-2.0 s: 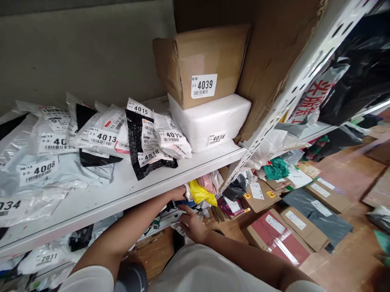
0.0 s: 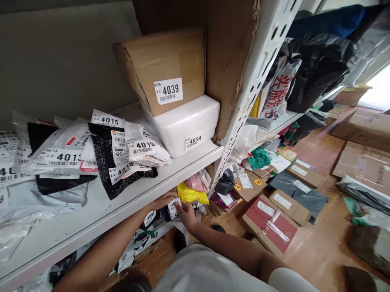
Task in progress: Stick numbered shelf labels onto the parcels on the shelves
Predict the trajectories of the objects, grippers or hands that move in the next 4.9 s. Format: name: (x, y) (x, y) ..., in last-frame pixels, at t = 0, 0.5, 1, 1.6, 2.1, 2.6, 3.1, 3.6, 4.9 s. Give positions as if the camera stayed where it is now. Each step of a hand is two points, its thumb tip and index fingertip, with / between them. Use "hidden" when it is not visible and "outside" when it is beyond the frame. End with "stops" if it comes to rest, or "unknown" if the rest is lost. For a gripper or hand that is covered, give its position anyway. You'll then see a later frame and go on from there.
strip of numbered labels: (175, 213) (176, 217) (185, 223) (189, 212) (189, 211) (198, 203) (192, 199) (199, 205) (199, 199)
left hand: (173, 198)/(177, 200) (174, 190)/(176, 189) (172, 192)/(174, 189) (181, 195)/(180, 200) (181, 192)/(182, 191) (186, 182)/(191, 185) (188, 177)/(188, 174) (188, 178)/(186, 176) (199, 180)/(197, 182)
right hand: (173, 200)/(174, 208) (175, 193)/(176, 201) (178, 210)/(185, 217) (186, 195)/(186, 202) (186, 197)/(189, 208) (197, 188)/(194, 190) (190, 181)/(191, 189) (196, 193)/(194, 199) (200, 184)/(198, 188)

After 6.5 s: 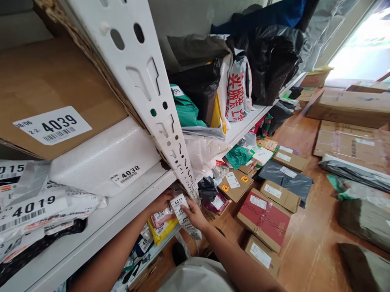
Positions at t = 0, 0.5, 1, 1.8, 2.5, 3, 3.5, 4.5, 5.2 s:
strip of numbered labels: (182, 213) (180, 215) (183, 217) (192, 228) (203, 234) (204, 235) (206, 236) (197, 247) (187, 258)
left hand: (169, 201)/(173, 206) (177, 198)/(176, 198) (177, 196)/(176, 195) (176, 195)/(171, 184) (176, 196)/(172, 185) (175, 195)/(172, 186) (179, 196)/(172, 191) (185, 235)/(187, 227) (176, 254)/(185, 243)
right hand: (181, 205)/(179, 207) (179, 197)/(182, 207) (180, 200)/(181, 205) (185, 206)/(186, 215) (199, 216)/(201, 225) (199, 217)/(202, 226) (200, 216)/(204, 225) (191, 237)/(195, 236) unknown

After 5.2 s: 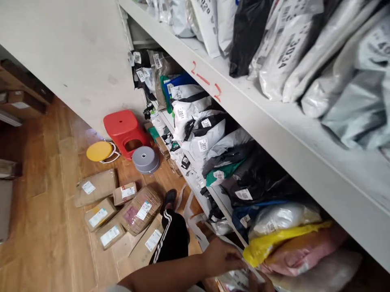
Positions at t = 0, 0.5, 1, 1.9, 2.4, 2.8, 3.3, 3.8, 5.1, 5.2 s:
strip of numbered labels: (238, 278) (245, 256) outside outside (201, 230) (194, 207) (191, 204) (186, 190) (186, 187) (186, 187)
label 4001: hidden hidden outside outside (203, 226) (197, 201) (192, 198) (192, 181) (199, 178) (199, 178)
label 4002: hidden hidden outside outside (201, 234) (196, 206) (192, 203) (189, 185) hidden hidden
left hand: (250, 271)/(243, 268) (234, 255)/(236, 254) outside (242, 281)/outside (195, 201)/(195, 199) (198, 180)/(202, 180) (200, 176)/(206, 175) (200, 176)/(206, 175) (201, 178)/(204, 176) (202, 178)/(204, 176)

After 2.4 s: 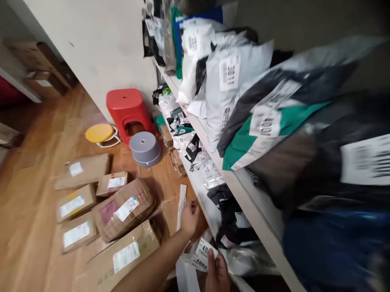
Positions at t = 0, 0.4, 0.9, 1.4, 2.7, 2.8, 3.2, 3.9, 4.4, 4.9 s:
strip of numbered labels: (201, 256) (195, 215) (191, 209) (186, 189) (187, 185) (187, 185) (192, 188) (196, 189) (198, 190) (198, 191)
label 4001: (206, 249) (201, 206) (193, 201) (196, 177) (206, 175) (207, 176) hidden hidden hidden hidden
label 4002: (200, 264) (198, 215) (192, 208) (192, 183) hidden hidden (202, 179) (203, 185) (206, 188) (211, 190)
label 4003: hidden hidden hidden (188, 187) hidden hidden (194, 183) (196, 187) (198, 190) (202, 191)
label 4004: hidden hidden hidden (184, 191) hidden hidden (191, 187) (192, 190) stops
left hand: (198, 205)/(199, 201) (206, 177)/(210, 177) (208, 172)/(217, 171) (208, 171)/(217, 171) (210, 175)/(214, 173) (211, 175)/(214, 173) (219, 172)/(218, 168) (209, 178)/(212, 175) (209, 176)/(204, 174) (203, 177)/(201, 177)
right hand: (212, 249)/(208, 252) (204, 206)/(203, 206) (196, 199)/(194, 200) (200, 179)/(198, 178) unknown

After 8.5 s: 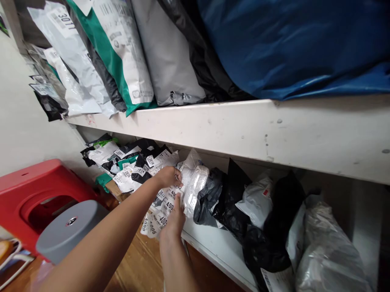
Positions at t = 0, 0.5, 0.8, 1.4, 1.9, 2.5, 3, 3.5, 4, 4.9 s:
strip of numbered labels: (162, 222) (160, 234) (180, 238) (173, 232) (178, 226) (177, 226) (175, 225) (178, 227) (176, 242) (198, 264)
label 4003: hidden (164, 217) (192, 227) (185, 217) (189, 209) (195, 201) hidden hidden hidden hidden
label 4004: hidden (159, 232) (164, 229) (174, 224) (181, 220) (185, 217) (184, 217) (186, 217) (189, 218) (208, 227)
shiny clear-wrapped white parcel: (195, 189) (195, 189) (198, 179) (198, 173) (200, 174) (200, 174) (200, 174) (199, 174) (199, 177) (198, 184)
left hand: (182, 186)/(180, 183) (179, 181)/(186, 172) (204, 205)/(208, 187) (200, 207)/(200, 197) (206, 210)/(200, 204) (196, 211)/(198, 204) (198, 207)/(194, 201) (199, 198)/(196, 198) (198, 197)/(194, 201) (201, 220)/(205, 205)

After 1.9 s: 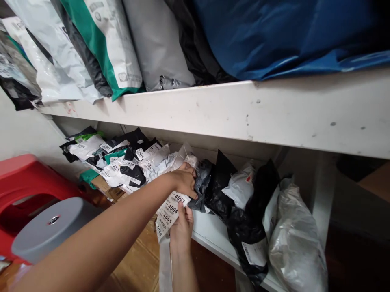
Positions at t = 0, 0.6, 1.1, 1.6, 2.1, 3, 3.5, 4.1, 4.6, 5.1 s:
strip of numbered labels: (169, 215) (168, 215) (167, 214) (169, 215) (168, 229) (188, 245) (181, 236) (179, 234) (187, 248) (193, 241)
label 4003: (180, 199) (185, 191) hidden hidden hidden hidden hidden hidden hidden hidden
label 4004: (172, 209) (176, 206) (175, 206) (177, 206) (180, 207) (197, 213) (193, 202) (190, 197) hidden hidden
shiny clear-wrapped white parcel: (190, 164) (190, 164) (190, 164) (189, 165) (189, 167) (188, 172) stops
crumpled dark grey parcel: (202, 185) (202, 185) (202, 185) (202, 185) (202, 185) (202, 185) (202, 185) (202, 185) (202, 175) (204, 175)
left hand: (196, 197)/(191, 193) (186, 200)/(188, 193) (188, 196)/(185, 191) (189, 188)/(186, 188) (188, 187)/(185, 191) (191, 207)/(194, 193) (185, 196)/(191, 195) (188, 192)/(190, 194) (200, 193)/(206, 190) (215, 195)/(211, 203)
right hand: (182, 202)/(182, 200) (185, 198)/(184, 203) (184, 200)/(185, 203) (181, 197)/(180, 199) (182, 207)/(178, 203) (197, 221)/(195, 211) (191, 204)/(186, 201) (191, 208)/(185, 216) (199, 223)/(195, 223) (217, 207)/(212, 208)

